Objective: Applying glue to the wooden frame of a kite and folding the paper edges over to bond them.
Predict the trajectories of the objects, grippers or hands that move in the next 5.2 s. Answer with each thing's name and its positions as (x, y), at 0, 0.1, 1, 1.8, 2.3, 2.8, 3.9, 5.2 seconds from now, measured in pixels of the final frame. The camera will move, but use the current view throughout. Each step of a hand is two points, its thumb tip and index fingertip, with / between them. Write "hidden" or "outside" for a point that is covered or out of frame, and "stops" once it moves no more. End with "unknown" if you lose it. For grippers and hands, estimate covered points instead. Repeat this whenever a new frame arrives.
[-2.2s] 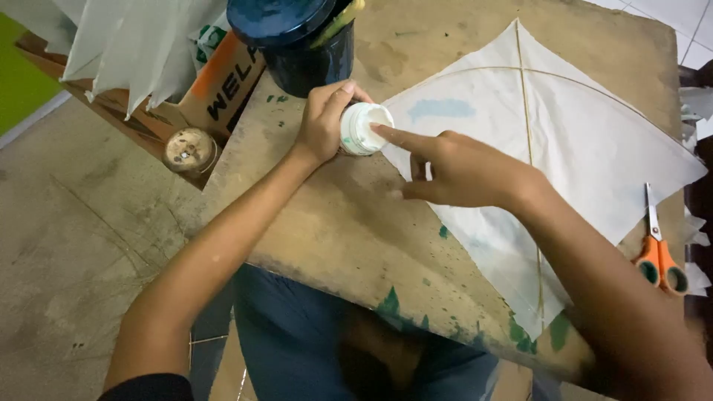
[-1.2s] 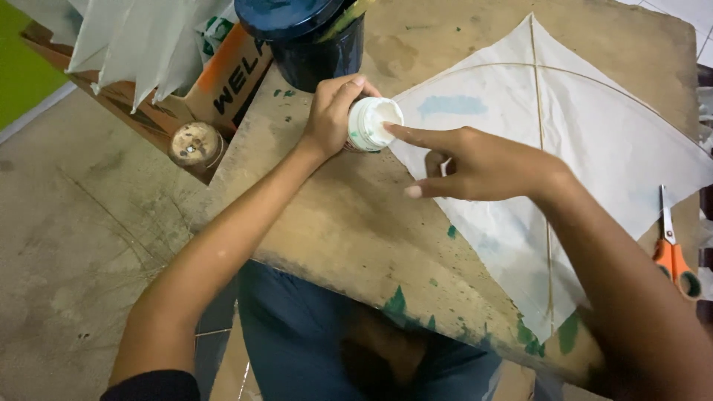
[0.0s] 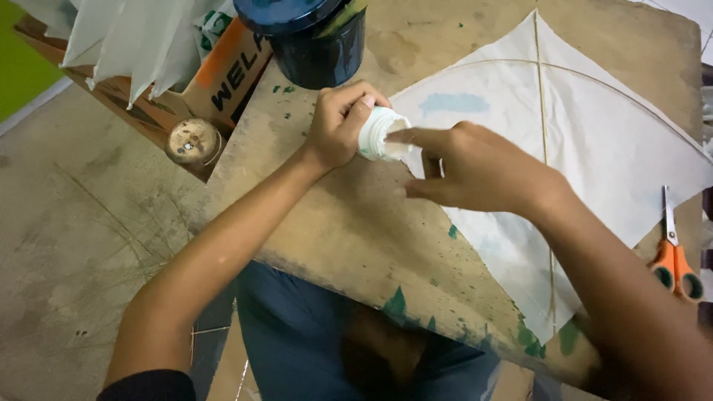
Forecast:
white Fox glue jar: (374, 131) (374, 133) (376, 138) (375, 140) (337, 119) (297, 111) stops
left hand: (373, 98)/(388, 115) (373, 95)/(389, 113) (379, 107)/(391, 119) (377, 109)/(389, 121) (303, 81)/(340, 88) (399, 173)/(405, 154) (362, 136)/(385, 119) (367, 152)/(385, 136)
right hand: (404, 191)/(388, 141) (402, 202)/(391, 160) (393, 210)/(383, 170) (396, 209)/(383, 170) (510, 104)/(421, 122) (453, 164)/(437, 134) (396, 169)/(395, 140) (421, 184)/(418, 146)

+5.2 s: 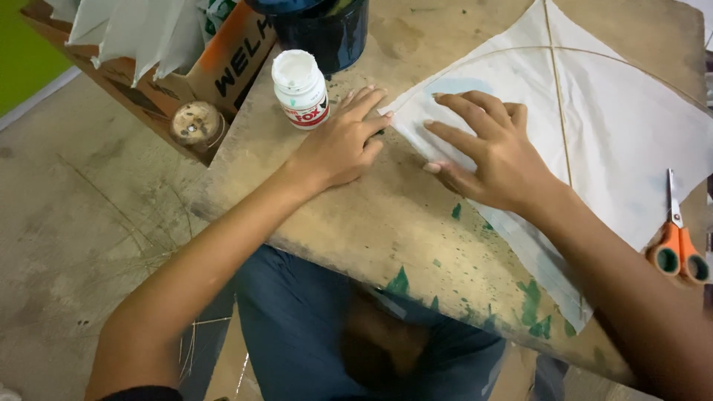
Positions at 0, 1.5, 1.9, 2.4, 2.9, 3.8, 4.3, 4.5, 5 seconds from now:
white Fox glue jar: (301, 89) (301, 89) (301, 89) (301, 89) (301, 89) (301, 89) (343, 120) (366, 131) (382, 137)
left hand: (374, 137)/(391, 122) (375, 137)/(384, 115) (372, 129)/(380, 121) (380, 127)/(378, 129) (380, 123)/(387, 103) (267, 59)/(284, 61) (335, 82)/(358, 99) (368, 90)/(380, 117) (391, 99)/(396, 121)
right hand: (429, 167)/(426, 129) (425, 205)/(420, 149) (443, 232)/(440, 168) (491, 237)/(474, 191) (492, 226)/(474, 171) (327, 126)/(307, 71) (381, 193)/(361, 146) (384, 195)/(380, 154) (396, 203)/(395, 156)

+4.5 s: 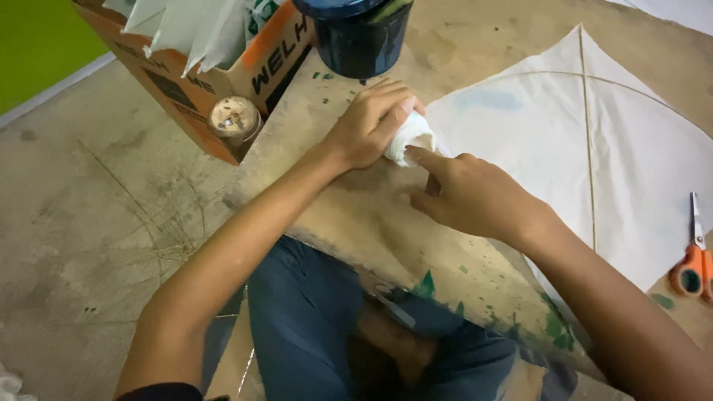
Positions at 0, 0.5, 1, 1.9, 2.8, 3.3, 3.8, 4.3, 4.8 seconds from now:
white Fox glue jar: (403, 134) (418, 140) (417, 140) (413, 133) (381, 101) stops
left hand: (410, 94)/(416, 121) (431, 104)/(430, 127) (431, 105)/(436, 123) (414, 98)/(429, 114) (352, 61)/(377, 34) (480, 204)/(502, 194) (459, 195)/(489, 188) (453, 201)/(478, 189) (465, 201)/(470, 185)
right hand: (413, 197)/(409, 158) (424, 206)/(424, 161) (410, 218)/(406, 172) (428, 208)/(413, 160) (508, 193)/(478, 156) (523, 253)/(514, 234) (515, 242)/(509, 218) (492, 250)/(492, 208) (535, 310)/(535, 262)

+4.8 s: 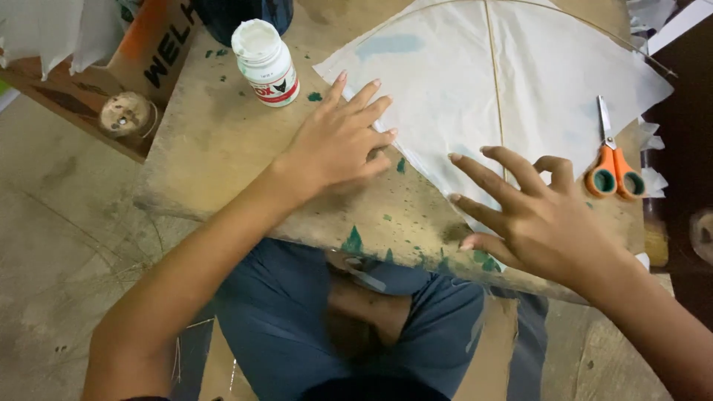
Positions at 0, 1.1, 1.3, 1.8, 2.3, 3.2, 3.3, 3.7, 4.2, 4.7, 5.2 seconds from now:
white paper kite with wooden frame: (495, 82) (490, 53) (488, 50) (484, 55) (484, 55) (479, 54) (480, 54) (479, 54) (479, 54) (479, 54) (448, 53)
left hand: (385, 153)/(391, 137) (375, 116)/(394, 110) (378, 126)/(387, 114) (388, 124)/(390, 107) (390, 129)/(390, 106) (378, 90)/(387, 59) (375, 79)/(385, 49) (403, 154)/(416, 140) (403, 154)/(414, 141) (410, 157)/(421, 132) (363, 135)/(378, 112)
right hand: (462, 242)/(457, 197) (421, 161)/(420, 108) (421, 160)/(418, 112) (415, 185)/(410, 131) (442, 218)/(437, 163) (431, 192)/(423, 144) (429, 191)/(425, 140) (430, 202)/(429, 149) (464, 243)/(457, 192) (448, 206)/(448, 144) (450, 204)/(446, 156)

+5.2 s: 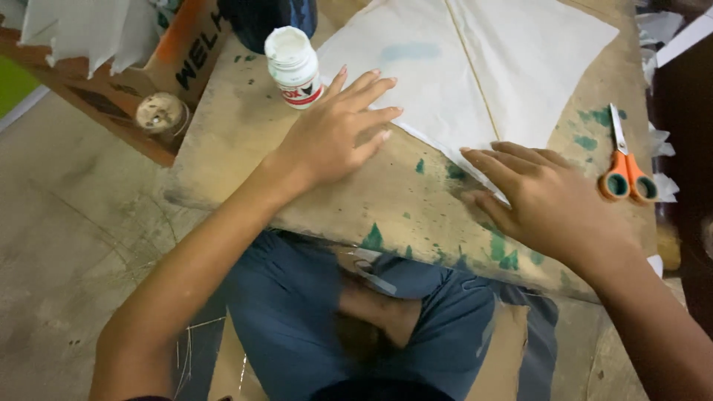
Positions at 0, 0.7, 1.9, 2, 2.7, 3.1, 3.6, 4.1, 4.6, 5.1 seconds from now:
white Fox glue jar: (294, 68) (294, 68) (294, 68) (294, 68) (314, 84) (314, 86) (311, 80) (309, 80) (309, 85) (263, 60)
white paper kite with wooden frame: (468, 58) (453, 65) (418, 61) stops
left hand: (386, 134)/(400, 112) (328, 126)/(350, 101) (234, 47)/(245, 41) (242, 40)/(260, 40) (291, 78)/(309, 54) (296, 79)/(313, 56) (291, 69)/(310, 50) (291, 76)/(306, 50) (290, 81)/(306, 56) (251, 61)/(245, 21)
right hand: (468, 200)/(465, 155) (545, 199)/(512, 129) (296, 72)/(273, 41) (307, 81)/(283, 50) (324, 141)/(328, 139) (344, 139)/(338, 97) (341, 140)/(324, 93) (326, 112)/(315, 106) (335, 128)/(318, 118) (353, 209)/(335, 168)

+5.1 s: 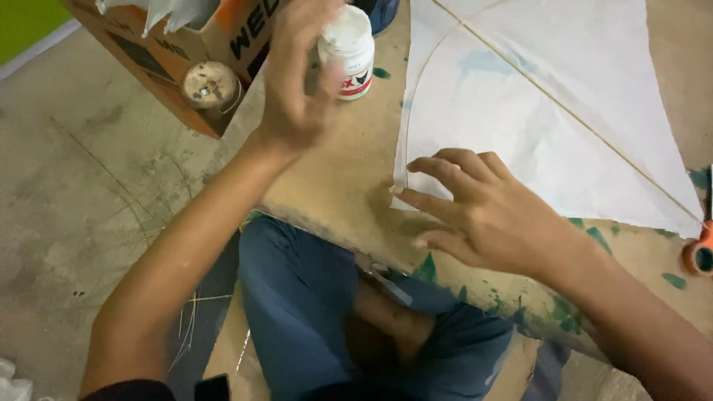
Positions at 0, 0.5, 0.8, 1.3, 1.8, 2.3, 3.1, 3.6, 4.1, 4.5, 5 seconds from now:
left hand: (337, 58)/(340, 8) (393, 147)/(416, 137) (386, 146)/(412, 137) (381, 147)/(412, 137) (383, 148)/(409, 134) (396, 146)/(411, 131) (402, 199)/(420, 163) (402, 193)/(425, 160) (395, 167)/(423, 153) (389, 200)/(408, 178) (397, 184)/(395, 183)
right hand: (413, 243)/(398, 191) (416, 261)/(397, 192) (416, 269)/(398, 205) (430, 268)/(408, 198) (431, 256)/(412, 183) (453, 235)/(440, 169) (444, 219)/(436, 187) (440, 209)/(428, 188) (433, 200)/(421, 184) (434, 193)/(428, 180) (439, 191)/(433, 171)

